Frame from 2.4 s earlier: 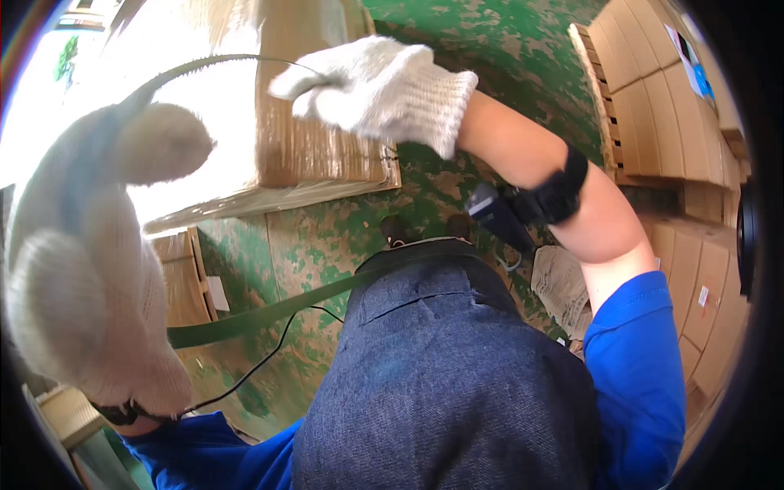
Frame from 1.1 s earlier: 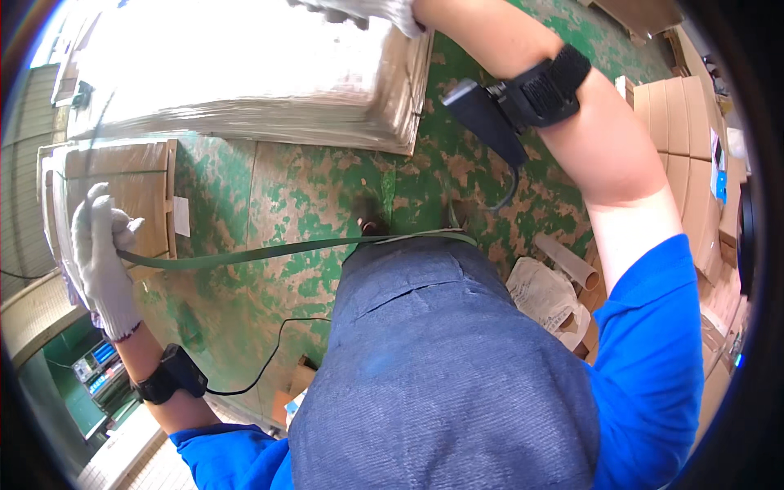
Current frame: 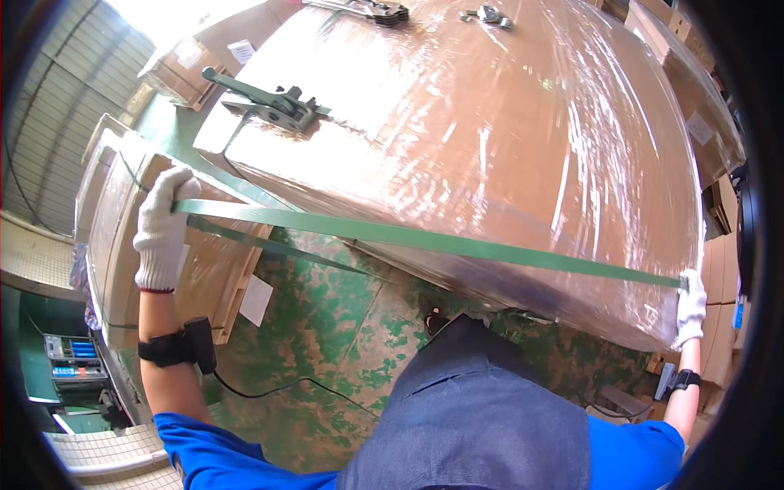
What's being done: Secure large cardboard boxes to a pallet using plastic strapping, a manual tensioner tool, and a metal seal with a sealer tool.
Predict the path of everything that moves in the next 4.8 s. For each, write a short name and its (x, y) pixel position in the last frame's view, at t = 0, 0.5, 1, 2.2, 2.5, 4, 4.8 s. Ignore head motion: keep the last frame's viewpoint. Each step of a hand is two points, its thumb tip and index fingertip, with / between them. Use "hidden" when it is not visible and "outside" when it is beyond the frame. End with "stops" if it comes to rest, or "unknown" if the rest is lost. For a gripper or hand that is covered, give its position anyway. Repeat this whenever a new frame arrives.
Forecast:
green plastic strap: (429, 241) (429, 152) (536, 194) (389, 189) (395, 188) (563, 260) (554, 223)
green strap tensioner: (276, 108) (276, 108) (276, 108) (276, 108) (276, 108) (289, 114) (294, 105)
left hand: (190, 185)/(187, 172) (189, 96)/(196, 75) (201, 87)/(212, 70) (211, 97)/(230, 91) (207, 98)/(227, 93) (274, 102)/(285, 67) (270, 111)/(286, 83)
right hand: (684, 286)/(684, 271) (636, 221)/(632, 196) (290, 92)/(288, 78) (351, 122)/(351, 121) (319, 146)/(345, 119) (311, 148)/(339, 116) (323, 134)/(338, 95)

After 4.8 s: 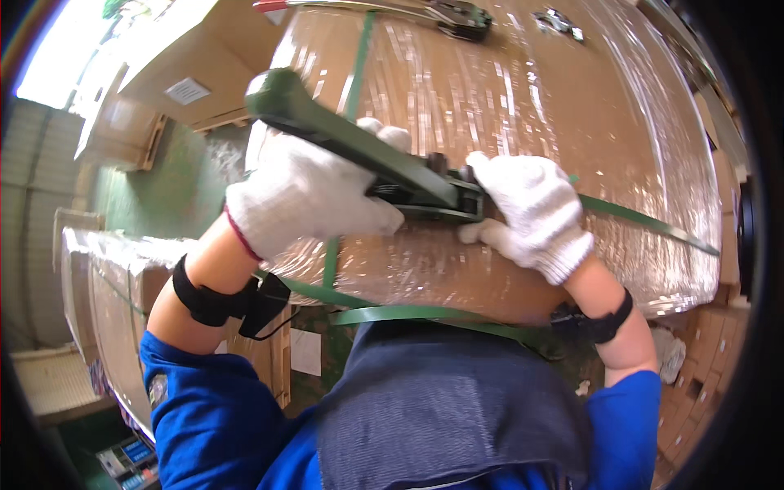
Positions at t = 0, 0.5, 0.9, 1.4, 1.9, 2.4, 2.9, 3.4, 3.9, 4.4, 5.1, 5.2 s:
green plastic strap: (606, 208) (550, 193) (585, 197) (601, 202) (562, 168) (567, 144) (569, 178) (560, 191) (406, 155) (432, 189) (674, 223) (644, 215)
green strap tensioner: (416, 194) (395, 186) (395, 186) (395, 186) (395, 186) (395, 186) (395, 186) (395, 186) (395, 186) (331, 188) (417, 203) (415, 209)
left hand: (371, 210)/(373, 151) (259, 199)/(244, 163) (316, 266)/(255, 241) (492, 259)/(495, 232) (518, 298)/(507, 289) (369, 349)/(354, 342) (332, 362)/(311, 338) (268, 296)/(239, 252) (282, 196)/(295, 160) (291, 218)/(307, 165) (326, 218)/(348, 171) (328, 217)/(355, 171)
right hand: (474, 232)/(483, 170) (617, 254)/(635, 222) (695, 292)/(710, 283) (708, 245)/(709, 227) (704, 222)/(704, 211) (646, 273)/(648, 253) (494, 315)/(494, 291) (493, 321)/(507, 289) (479, 248)/(547, 197) (388, 138)/(387, 110) (552, 117)/(565, 112) (502, 88)/(513, 78)

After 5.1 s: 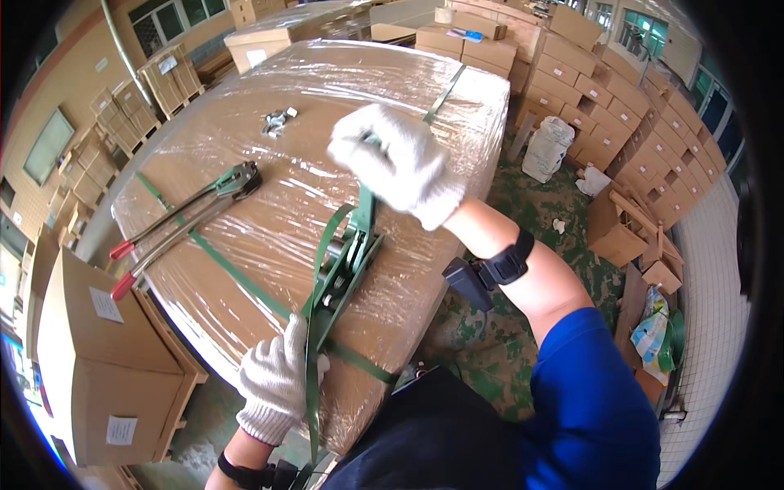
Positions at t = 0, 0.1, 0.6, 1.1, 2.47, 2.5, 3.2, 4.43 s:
green plastic strap: (435, 108) (424, 130) (424, 122) (415, 132) (399, 173) (399, 173) (395, 183) (380, 198)
green strap tensioner: (345, 263) (349, 268) (350, 258) (346, 267) (362, 243) stops
left hand: (320, 361)/(296, 318) (320, 360)/(297, 316) (328, 363)/(292, 313) (324, 362)/(297, 325) (295, 373)/(266, 345) (271, 384)/(245, 360) (367, 239)/(352, 225) (379, 206)/(372, 202)
right hand: (341, 153)/(342, 146) (316, 167)/(315, 158) (325, 148)/(320, 143) (305, 201)/(310, 200) (376, 77)/(366, 73) (375, 75)/(367, 72) (353, 115)/(339, 119) (374, 168)/(361, 174)

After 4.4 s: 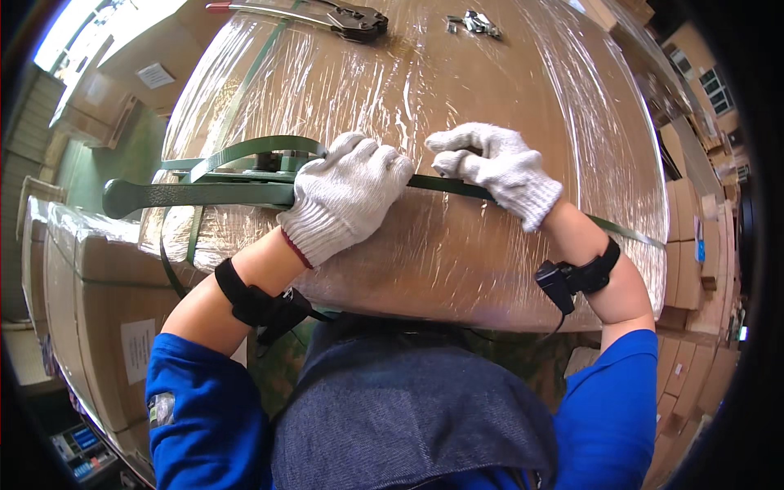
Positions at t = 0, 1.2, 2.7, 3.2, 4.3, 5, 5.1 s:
green plastic strap: (435, 184) (488, 210) (440, 185) (440, 186) (418, 180) (374, 169) (385, 169)
metal strap seal: (431, 157) (429, 195) hidden hidden (403, 178) hidden hidden
metal strap seal: hidden hidden (441, 165) (438, 164) (430, 182) hidden hidden
left hand: (389, 184)/(394, 174) (405, 207)/(399, 181) (392, 184)/(399, 174) (389, 185)/(397, 172) (384, 178)/(394, 167) (264, 264)/(271, 237) (198, 279)/(187, 258)
right hand: (449, 157)/(436, 143) (460, 38)/(462, 18) (458, 166)/(450, 170) (449, 162)/(445, 165) (442, 188)/(440, 190) (423, 186)/(403, 172) (421, 191)/(402, 170)

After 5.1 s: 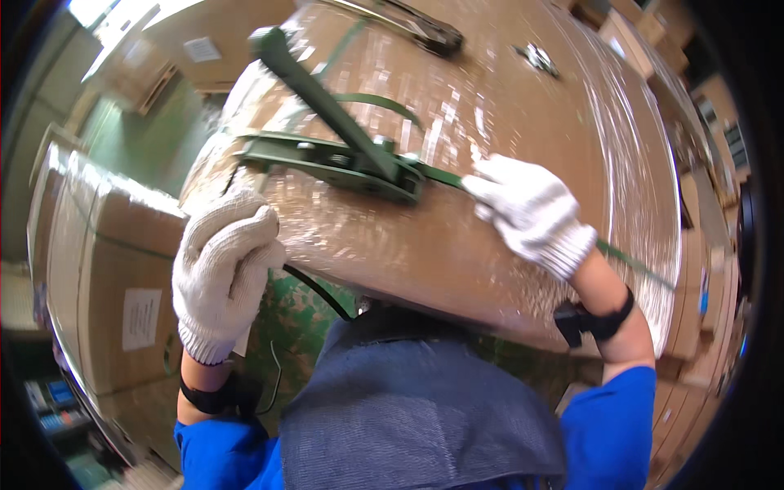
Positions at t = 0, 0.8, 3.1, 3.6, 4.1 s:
green plastic strap: (447, 178) (547, 217) stops
red-handled sealer tool: (404, 23) (404, 23) (605, 186) (458, 177) (488, 191)
left hand: (263, 248)/(262, 221) (259, 186)/(241, 152) (376, 396)/(366, 380) (330, 450)/(309, 440) (348, 473)/(323, 462)
right hand: (487, 202)/(473, 180) outside unknown

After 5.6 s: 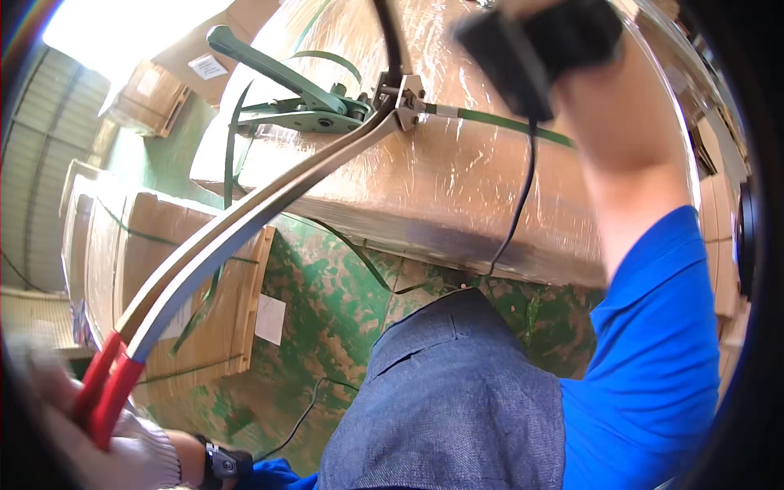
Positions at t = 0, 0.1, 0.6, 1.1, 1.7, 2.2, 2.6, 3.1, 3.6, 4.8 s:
green strap tensioner: (316, 113) (316, 113) (316, 113) (316, 113) (316, 113) (316, 113) (316, 113) (316, 113) (316, 113) (277, 117)
red-handled sealer tool: (390, 113) (389, 98) (437, 83) (425, 84) (438, 140) (405, 116) (487, 111) (631, 137) (611, 135) (595, 132)
right hand: outside/(364, 26) outside outside outside (65, 346)/(123, 233) outside (376, 3)/outside (623, 123)/(618, 119) (611, 195)/(604, 176) (276, 113)/(272, 90)

